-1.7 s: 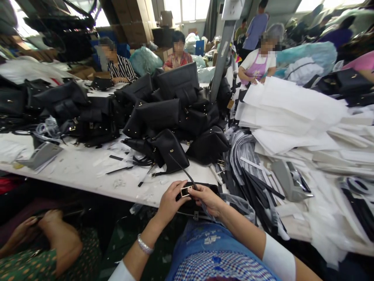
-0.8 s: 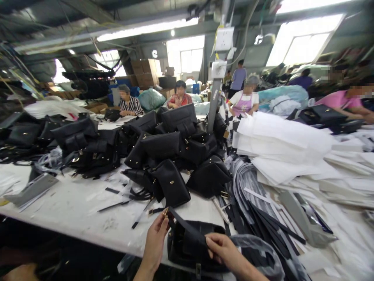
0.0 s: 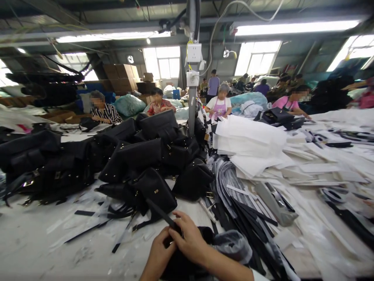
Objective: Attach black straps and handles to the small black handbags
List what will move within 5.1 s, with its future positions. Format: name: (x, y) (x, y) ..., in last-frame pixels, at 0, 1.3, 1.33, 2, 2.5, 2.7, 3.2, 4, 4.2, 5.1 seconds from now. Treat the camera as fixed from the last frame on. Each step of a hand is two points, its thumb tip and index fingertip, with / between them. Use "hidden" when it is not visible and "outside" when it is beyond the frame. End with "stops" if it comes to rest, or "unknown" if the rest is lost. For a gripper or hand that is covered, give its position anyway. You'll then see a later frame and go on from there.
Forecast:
black buckled strap in plastic sleeve: (172, 225) (187, 229) (186, 230) (189, 233) (191, 231) (190, 232) (190, 233) (190, 241) (189, 246) (182, 252)
left hand: (179, 235)/(179, 226) (186, 239)/(186, 229) (186, 239)/(187, 229) (181, 234)/(186, 226) (186, 235)/(189, 227) (186, 241)/(185, 227) (184, 240)/(184, 231) (177, 246)/(174, 235) (178, 246)/(176, 235) (108, 261)/(110, 258)
right hand: (172, 232)/(169, 223) (194, 213)/(193, 213) (194, 214)/(193, 215) (192, 224)/(187, 225) (186, 234)/(183, 232) (190, 222)/(186, 219) (189, 223)/(186, 218) (196, 223)/(200, 233) (188, 232)/(196, 244) (180, 243)/(181, 235)

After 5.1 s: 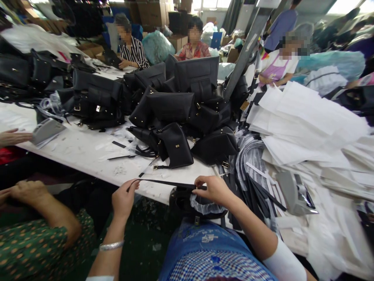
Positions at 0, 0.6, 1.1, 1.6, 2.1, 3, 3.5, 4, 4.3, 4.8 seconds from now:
small black handbag with gold clasp: (196, 207) (196, 207) (196, 207) (196, 207) (196, 207) (196, 207) (196, 207) (211, 199) (202, 195) (210, 202)
black buckled strap in plastic sleeve: (196, 197) (203, 201) (202, 198) (204, 199) (205, 203) (202, 203) (201, 205) (202, 194) (206, 191) (206, 186)
left hand: (139, 181)/(140, 179) (195, 195)/(197, 188) (184, 197)/(184, 189) (195, 196)/(195, 187) (201, 202)/(201, 193) (197, 199)/(198, 192) (198, 199)/(193, 195) (155, 200)/(153, 198) (184, 192)/(183, 180) (192, 188)/(193, 182)
right hand: (196, 191)/(197, 186) (209, 163)/(205, 170) (249, 158)/(244, 160) (210, 188)/(212, 195) (207, 193)/(212, 201) (202, 199)/(201, 193) (199, 203)/(197, 196) (202, 188)/(198, 182) (212, 182)/(209, 175) (212, 193)/(207, 185)

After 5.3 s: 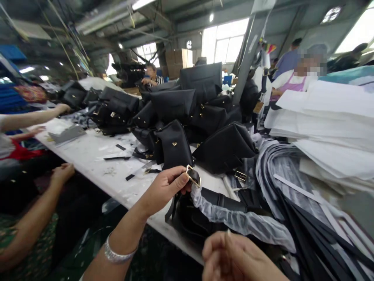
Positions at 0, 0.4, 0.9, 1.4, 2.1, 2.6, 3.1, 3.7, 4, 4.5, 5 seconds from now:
black buckled strap in plastic sleeve: (234, 219) outside outside hidden hidden hidden outside outside outside outside (281, 252)
left hand: (191, 176)/(197, 184) (161, 266)/(192, 257) unknown

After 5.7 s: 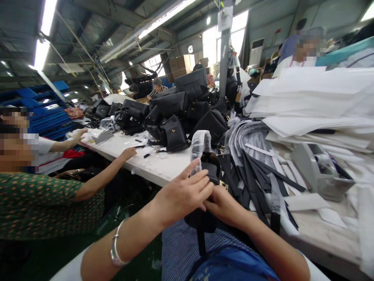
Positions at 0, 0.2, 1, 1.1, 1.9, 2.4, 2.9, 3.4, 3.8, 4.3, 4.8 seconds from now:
small black handbag with gold clasp: (205, 199) (206, 196) (165, 244) (171, 254) (185, 230) (185, 230) (185, 230) (197, 229) (199, 234) (200, 236) (199, 229)
black buckled strap in plastic sleeve: (200, 144) (198, 143) (180, 219) (169, 223) (199, 238) (188, 254) (194, 242) (203, 231) (203, 239) (205, 245) (204, 239)
left hand: (211, 203)/(213, 195) (198, 210)/(196, 198) (180, 234)/(172, 237) (171, 232)/(164, 247) (193, 261)/(194, 267) (186, 265)/(189, 277) (186, 250)/(194, 272) (195, 233)/(195, 259) (196, 243)/(191, 259) (202, 251)/(200, 259) (202, 241)/(200, 251)
right hand: (198, 199)/(195, 203) (209, 203)/(204, 204) (185, 200)/(171, 206) (183, 205)/(174, 209) (199, 225)/(205, 235) (193, 242)/(193, 246) (201, 226)/(201, 233) (211, 241)/(201, 226) (214, 234)/(210, 225) (214, 243)/(212, 241) (211, 238)/(212, 238)

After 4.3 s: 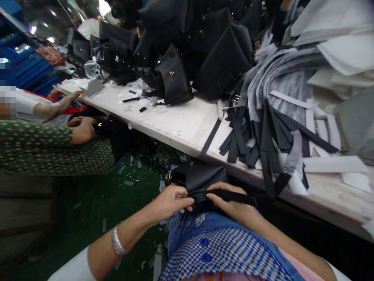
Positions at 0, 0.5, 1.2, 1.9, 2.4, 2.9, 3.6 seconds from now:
black buckled strap in plastic sleeve: (200, 195) (200, 191) (208, 188) (205, 189) (202, 187) (196, 188) (196, 191)
white-handled tool: (220, 109) (220, 109) (220, 109) (218, 105) (250, 105) (219, 184) (214, 195)
left hand: (196, 200)/(194, 204) (197, 193)/(194, 199) (200, 190)/(198, 195) (199, 191)/(188, 195) (197, 189)/(192, 195) (196, 191)/(194, 196) (195, 194)/(194, 201)
right hand: (209, 195)/(208, 192) (207, 191)/(208, 190) (226, 195)/(219, 186) (217, 110)/(222, 107) (232, 118)/(231, 121) (206, 192)/(208, 196) (204, 201)/(206, 206)

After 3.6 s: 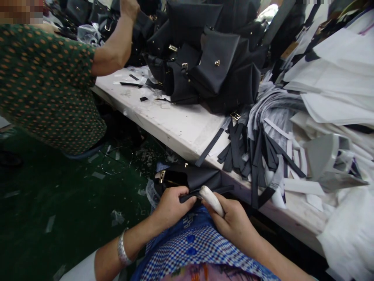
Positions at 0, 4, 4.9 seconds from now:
white-handled tool: (212, 201) (204, 138) hidden
small black handbag with open zipper: (215, 62) (198, 97) hidden
left hand: (195, 197)/(191, 204) (180, 156)/(183, 149) unknown
right hand: (207, 205)/(207, 210) (215, 87)/(211, 96) (210, 145)/(204, 143)

